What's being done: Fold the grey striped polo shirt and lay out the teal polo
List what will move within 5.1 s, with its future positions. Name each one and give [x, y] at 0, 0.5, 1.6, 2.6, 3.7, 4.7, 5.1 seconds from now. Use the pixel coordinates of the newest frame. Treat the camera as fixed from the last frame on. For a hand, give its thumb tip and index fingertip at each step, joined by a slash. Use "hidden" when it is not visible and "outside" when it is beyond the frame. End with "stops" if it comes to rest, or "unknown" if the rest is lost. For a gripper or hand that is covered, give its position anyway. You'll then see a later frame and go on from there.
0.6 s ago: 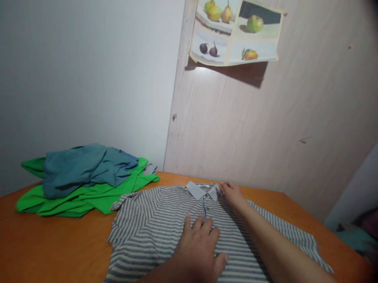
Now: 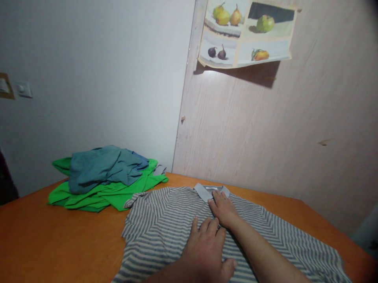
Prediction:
grey striped polo shirt: [216, 252] [209, 253] [212, 249] [209, 247] [210, 249] [215, 270] [215, 270]
left hand: [238, 266]/[227, 234] [186, 214]/[184, 209] [191, 192]/[188, 190] [202, 207]/[197, 197] [196, 221]/[189, 203] [198, 242]/[186, 216] [197, 240]/[185, 215]
right hand: [211, 201]/[213, 192] [210, 198]/[213, 190] [209, 200]/[211, 192] [204, 201]/[203, 195] unknown

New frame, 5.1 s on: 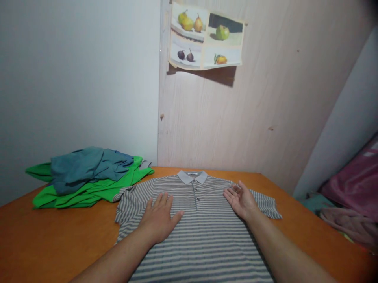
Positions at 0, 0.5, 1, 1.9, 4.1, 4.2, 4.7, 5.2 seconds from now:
right hand: [240, 182]/[232, 187] [246, 188]/[242, 192] unknown

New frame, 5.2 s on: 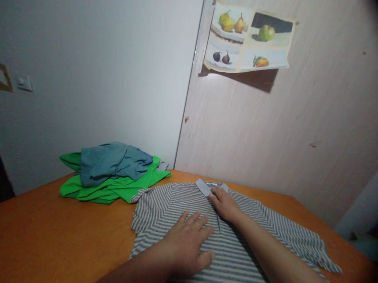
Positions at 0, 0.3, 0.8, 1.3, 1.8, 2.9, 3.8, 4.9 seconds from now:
grey striped polo shirt: [220, 248] [220, 245] [224, 237] [222, 240] [220, 268] stops
left hand: [215, 257]/[215, 231] [214, 245]/[209, 222] [206, 230]/[199, 215] [207, 230]/[198, 215] [206, 229]/[198, 214] [212, 268]/[192, 216] unknown
right hand: [210, 197]/[211, 190] [205, 192]/[204, 187] [193, 188]/[190, 185] [187, 189]/[185, 185] [224, 217]/[222, 207] [262, 257]/[262, 240] [285, 259]/[285, 246] outside

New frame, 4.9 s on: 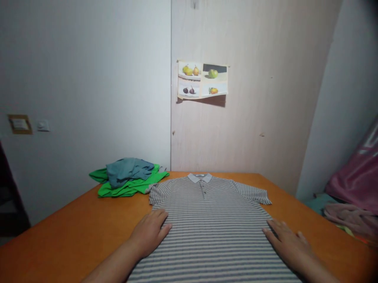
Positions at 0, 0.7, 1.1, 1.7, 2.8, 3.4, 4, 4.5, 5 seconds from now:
grey striped polo shirt: [208, 222] [208, 222] [208, 222] [208, 222] [207, 211] [206, 212] stops
left hand: [170, 224]/[169, 217] [163, 261]/[161, 234] [157, 253]/[155, 233] [147, 207]/[146, 214] [150, 189]/[150, 191] [150, 179]/[147, 182] [149, 174]/[146, 177] [147, 187]/[143, 191] [151, 175]/[150, 179]
right hand: [265, 229]/[268, 222] [268, 245]/[269, 232] [262, 247]/[260, 236] [228, 231]/[228, 220] [186, 200]/[187, 194] stops

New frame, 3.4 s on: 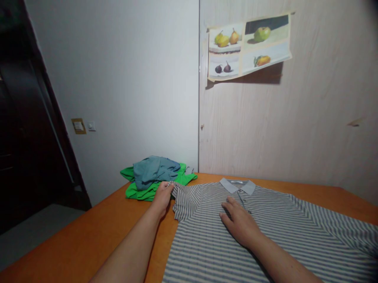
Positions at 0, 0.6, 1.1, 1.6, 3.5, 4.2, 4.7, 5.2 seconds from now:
left hand: [175, 183]/[173, 186] [174, 176]/[172, 179] [173, 192]/[169, 196] [177, 178]/[176, 183] [196, 196]/[194, 196] [200, 185]/[202, 185] [201, 185]/[199, 183] [206, 190]/[205, 190]
right hand: [223, 214]/[223, 206] [223, 214]/[223, 206] [222, 214]/[223, 206] [222, 214]/[222, 207] [227, 210]/[226, 209] [230, 210]/[228, 212] [232, 210]/[229, 207] [229, 210]/[225, 207]

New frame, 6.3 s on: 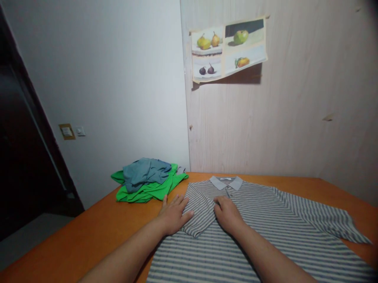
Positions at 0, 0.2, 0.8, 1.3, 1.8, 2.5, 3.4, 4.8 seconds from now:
left hand: [194, 213]/[190, 201] [198, 214]/[195, 202] [212, 227]/[209, 210] [213, 232]/[209, 213] [224, 230]/[217, 210] [249, 237]/[240, 215] [255, 240]/[246, 218] [254, 239]/[247, 218]
right hand: [219, 207]/[213, 202] [219, 206]/[213, 201] [233, 192]/[233, 190] [249, 190]/[249, 192] [248, 190]/[247, 192] [243, 186]/[242, 189] unknown

